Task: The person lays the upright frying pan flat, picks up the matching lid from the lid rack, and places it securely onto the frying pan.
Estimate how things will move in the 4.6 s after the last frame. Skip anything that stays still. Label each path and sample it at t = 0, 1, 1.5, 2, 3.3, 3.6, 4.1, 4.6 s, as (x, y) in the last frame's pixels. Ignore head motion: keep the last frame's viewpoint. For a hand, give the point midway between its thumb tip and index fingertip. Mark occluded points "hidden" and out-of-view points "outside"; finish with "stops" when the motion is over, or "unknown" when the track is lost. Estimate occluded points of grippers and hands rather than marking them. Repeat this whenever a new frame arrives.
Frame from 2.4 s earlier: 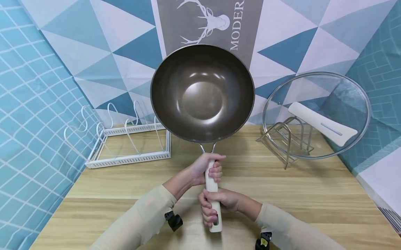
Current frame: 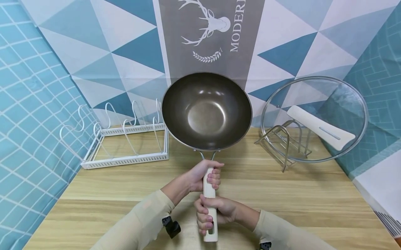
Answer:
dark frying pan with cream handle: (207, 117) (206, 123) (206, 126) (206, 130) (212, 137) (212, 139) (211, 142) (212, 145)
left hand: (214, 170) (214, 170) (213, 172) (215, 174) (232, 179) (233, 181) (233, 183) (233, 185)
right hand: (201, 205) (200, 204) (199, 205) (202, 207) (229, 214) (230, 217) stops

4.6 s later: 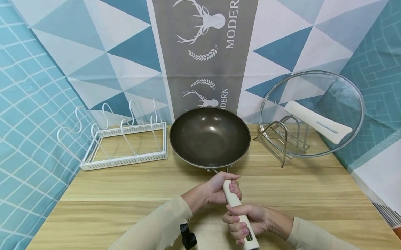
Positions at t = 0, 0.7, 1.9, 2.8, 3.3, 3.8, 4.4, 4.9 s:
left hand: (232, 182) (232, 182) (235, 185) (236, 195) (235, 198) stops
right hand: (231, 216) (231, 214) (230, 209) (243, 187) (243, 164) (240, 154) (235, 157) (234, 159)

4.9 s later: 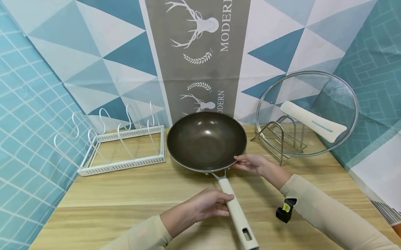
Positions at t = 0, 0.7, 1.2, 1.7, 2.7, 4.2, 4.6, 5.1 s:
left hand: (231, 200) (224, 202) (218, 207) (209, 209) (197, 208) (192, 205) (187, 203) (183, 202)

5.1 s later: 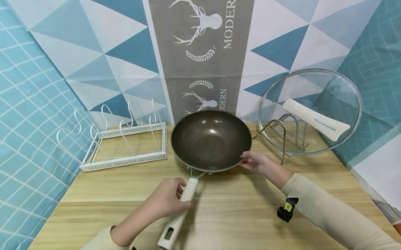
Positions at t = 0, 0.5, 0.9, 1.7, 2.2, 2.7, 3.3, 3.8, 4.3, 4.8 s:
left hand: (185, 199) (179, 199) (174, 197) (171, 194) (166, 192) (163, 189) (161, 188) (159, 186) (156, 187) (153, 189)
right hand: (238, 157) (242, 157) (242, 154) (243, 155) (243, 158) (242, 161) (244, 156) (245, 154) (246, 159) (245, 164)

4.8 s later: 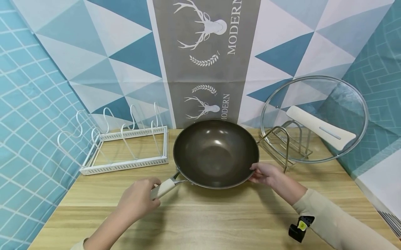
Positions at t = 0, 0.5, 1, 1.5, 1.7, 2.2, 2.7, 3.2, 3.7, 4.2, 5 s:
left hand: (154, 195) (151, 197) (150, 197) (150, 197) (150, 197) (149, 195) (147, 191) (144, 187) (142, 183) (144, 182) (144, 179)
right hand: (248, 170) (248, 173) (248, 174) (248, 172) (248, 172) (251, 167) (253, 165) (254, 163) (253, 160) (253, 161) (254, 165)

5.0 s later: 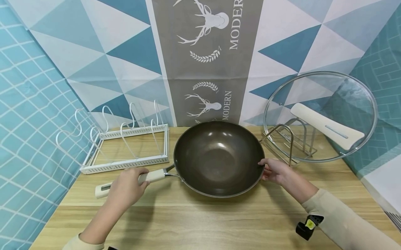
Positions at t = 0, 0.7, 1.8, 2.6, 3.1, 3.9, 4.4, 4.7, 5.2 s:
dark frying pan with cream handle: (219, 161) (219, 164) (219, 165) (219, 169) (219, 171) stops
left hand: (144, 180) (142, 175) (142, 175) (139, 176) (139, 174) (140, 171) (149, 160) (163, 152) (186, 140)
right hand: (256, 165) (257, 171) (258, 162) (260, 169) (260, 172) (260, 173) (263, 173) (269, 172) (280, 163)

